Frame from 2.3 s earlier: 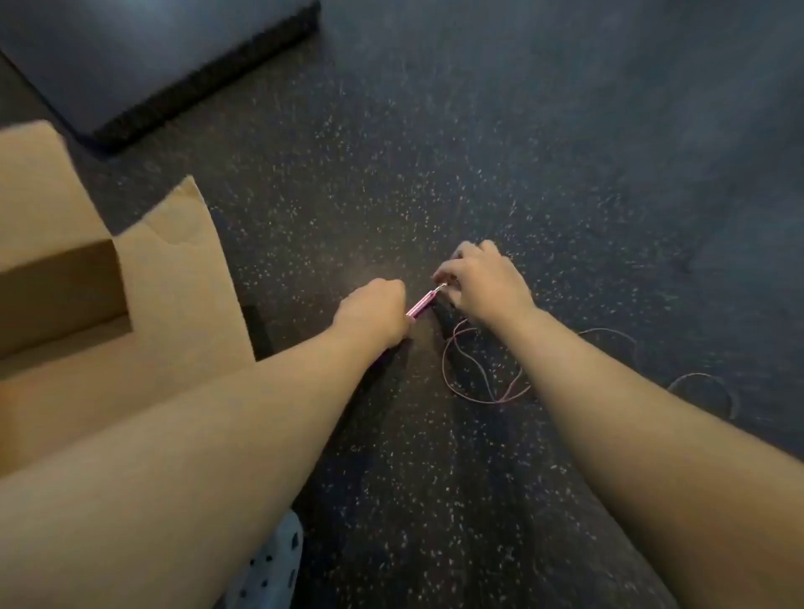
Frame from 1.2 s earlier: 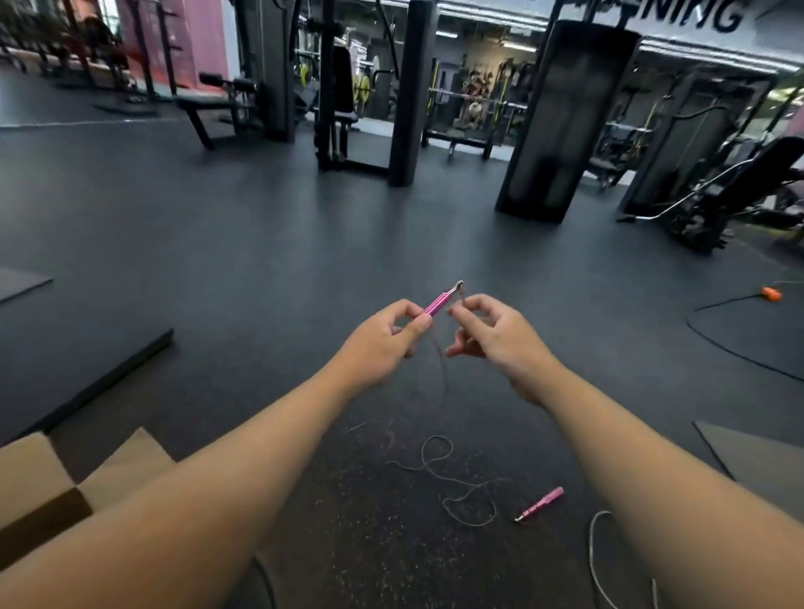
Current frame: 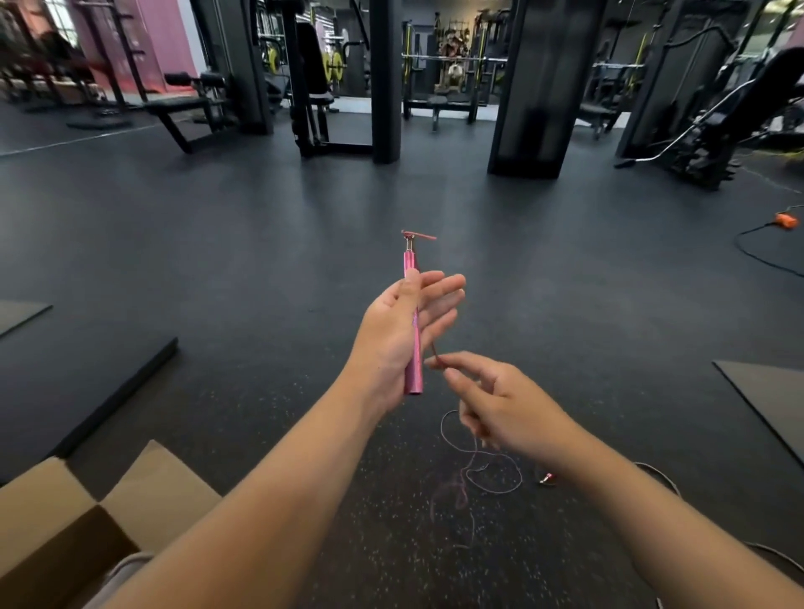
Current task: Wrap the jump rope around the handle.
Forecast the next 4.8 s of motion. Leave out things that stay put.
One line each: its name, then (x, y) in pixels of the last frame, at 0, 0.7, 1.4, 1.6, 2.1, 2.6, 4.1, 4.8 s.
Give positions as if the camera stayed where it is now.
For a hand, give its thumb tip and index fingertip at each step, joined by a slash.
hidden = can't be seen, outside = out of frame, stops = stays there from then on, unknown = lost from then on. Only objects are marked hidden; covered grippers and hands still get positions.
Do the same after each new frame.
pink jump rope: (415, 324) (461, 354) (460, 362) (443, 346) (460, 365) (453, 365) (454, 363) (436, 363)
left hand: (415, 270)/(444, 280) (497, 331)/(513, 349) (499, 310)/(514, 341) (469, 284)/(499, 283) (496, 329)/(497, 359) (494, 325)/(516, 344) (509, 345)/(497, 373) (482, 319)/(509, 342)
right hand: (443, 373)/(423, 366) (513, 324)/(523, 333) (519, 313)/(536, 324) (478, 352)/(470, 356) (500, 348)/(508, 349) (528, 317)/(532, 322) (515, 335)/(516, 336) (518, 321)/(518, 334)

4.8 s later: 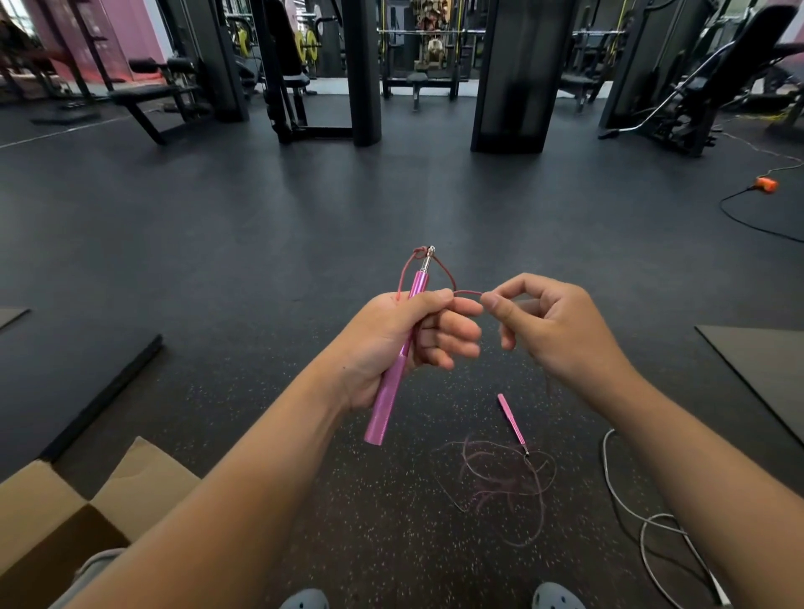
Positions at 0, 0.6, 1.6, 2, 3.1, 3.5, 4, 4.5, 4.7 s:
left hand: (449, 294)/(477, 315) (444, 270)/(485, 277) (467, 304)/(479, 332) (468, 300)/(485, 330) (436, 292)/(444, 300) (477, 318)/(473, 346) (460, 299)/(475, 333) (456, 296)/(483, 324) (460, 292)/(486, 315)
right hand: (487, 294)/(489, 307) (479, 301)/(481, 309) (483, 300)/(499, 305) (495, 280)/(501, 312) (443, 357)/(423, 359) (476, 305)/(481, 302) (490, 296)/(488, 293) (496, 297)/(489, 286) (496, 282)/(515, 301)

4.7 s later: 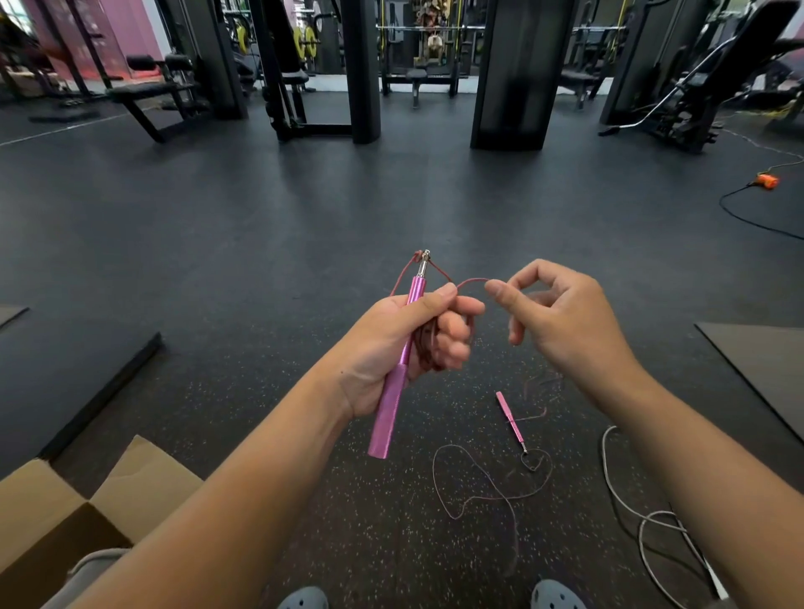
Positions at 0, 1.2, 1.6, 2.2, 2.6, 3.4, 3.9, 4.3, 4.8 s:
pink jump rope: (407, 347) (411, 351) (412, 356) (410, 355) (410, 353) (405, 341) (405, 347) (395, 341) (406, 321)
left hand: (455, 290)/(481, 314) (469, 316)/(464, 348) (465, 321)/(479, 345) (461, 319)/(478, 345) (461, 317)/(476, 344) (453, 284)/(460, 322) (458, 286)/(449, 323) (428, 264)/(431, 294) (425, 269)/(444, 264)
right hand: (492, 280)/(511, 299) (479, 306)/(487, 314) (489, 300)/(475, 310) (498, 294)/(499, 316) (502, 293)/(494, 309) (485, 298)/(465, 316) (514, 283)/(532, 304) (509, 291)/(479, 311) (432, 348)/(414, 371)

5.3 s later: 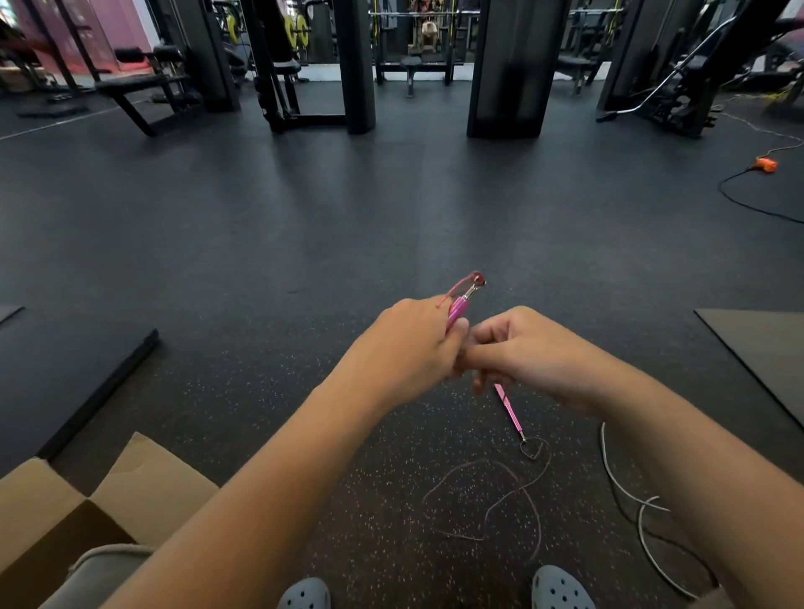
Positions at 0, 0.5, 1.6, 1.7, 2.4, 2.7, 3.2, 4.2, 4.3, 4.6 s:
pink jump rope: (452, 319) (416, 349) (406, 338) (403, 333) (398, 324) (419, 325) (423, 354) (407, 342) stops
left hand: (462, 317)/(447, 335) (473, 327)/(466, 356) (447, 285)/(456, 313) (445, 266)/(452, 304) (429, 261)/(463, 259) (446, 300)/(454, 299) (482, 344)/(464, 374) (446, 279)/(472, 313) (448, 287)/(471, 309) (453, 275)/(467, 306)
right hand: (457, 359)/(458, 379) (486, 357)/(480, 342) (494, 299)/(493, 308) (491, 295)/(502, 314) (442, 340)/(434, 350) (454, 379)/(435, 379) (487, 328)/(478, 316) (503, 298)/(488, 307) (501, 296)/(488, 300) (502, 280)/(495, 295)

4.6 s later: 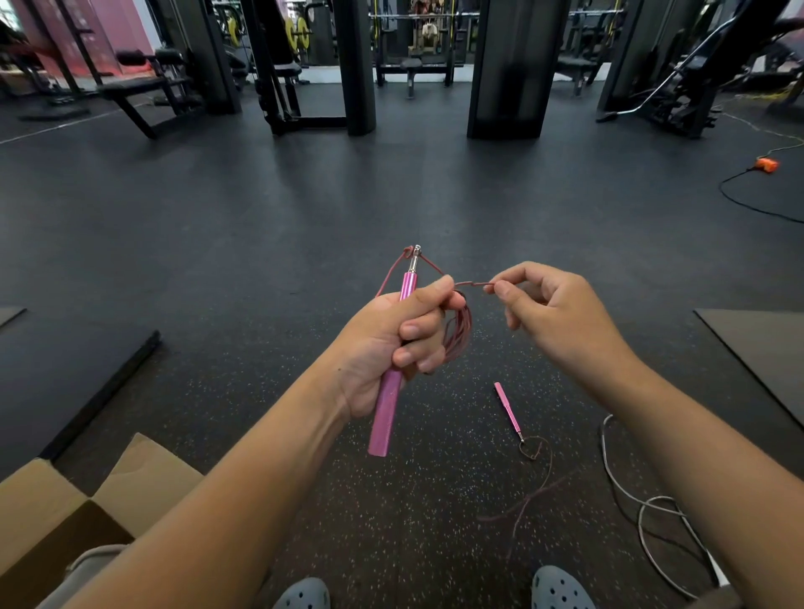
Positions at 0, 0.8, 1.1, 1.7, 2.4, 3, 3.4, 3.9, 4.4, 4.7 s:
pink jump rope: (406, 342) (414, 327) (417, 344) (413, 345) (406, 347) (397, 331) (389, 315) (411, 339) (402, 340) (402, 341)
left hand: (449, 276)/(463, 306) (452, 302)/(446, 335) (474, 318)/(461, 359) (461, 326)/(463, 356) (452, 306)/(476, 320) (425, 264)/(457, 275) (419, 278)/(431, 292) (467, 314)/(468, 347) (451, 288)/(461, 327) (447, 292)/(461, 320)
right hand: (499, 281)/(491, 295) (451, 343)/(460, 346) (492, 302)/(496, 303) (503, 316)/(497, 300) (494, 295)/(497, 304) (474, 312)/(481, 316) (425, 360)/(412, 365) (474, 298)/(488, 295) (493, 278)/(485, 297) (487, 280)/(497, 286)

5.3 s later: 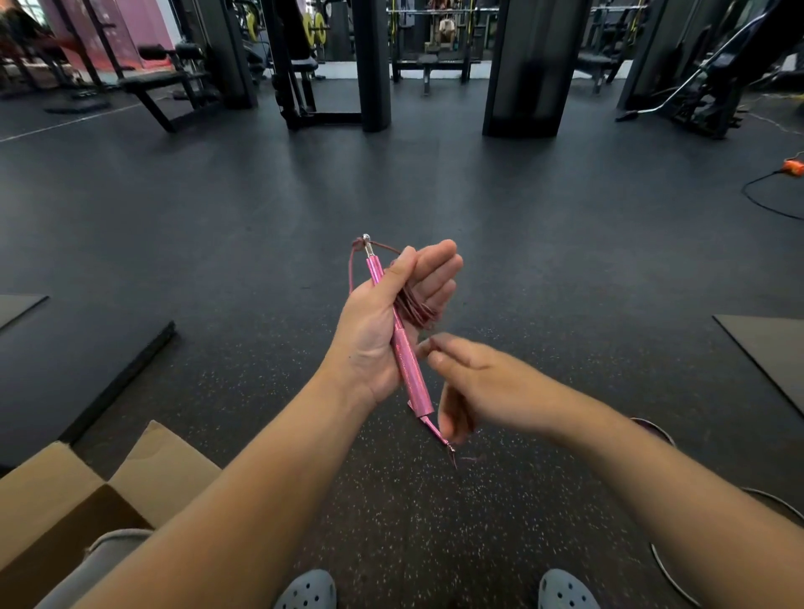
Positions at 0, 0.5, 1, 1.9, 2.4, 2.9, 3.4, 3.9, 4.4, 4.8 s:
pink jump rope: (400, 320) (434, 322) (413, 331) (409, 327) (396, 293) (427, 298) (412, 332) (418, 330) (410, 323) (414, 313)
left hand: (420, 252)/(452, 250) (466, 309)/(452, 333) (469, 301)/(471, 334) (454, 264)/(472, 300) (406, 218)/(438, 223) (464, 283)/(443, 323) (467, 309)/(468, 343) (474, 289)/(485, 326) (465, 275)/(482, 323) (447, 245)/(493, 247)
right hand: (427, 356)/(412, 366) (468, 346)/(474, 353) (484, 286)/(477, 288) (490, 281)/(490, 287) (440, 325)/(439, 376) (452, 331)/(458, 344) (476, 305)/(494, 306) (485, 286)/(498, 303) (483, 290)/(487, 284) (481, 290)/(484, 319)

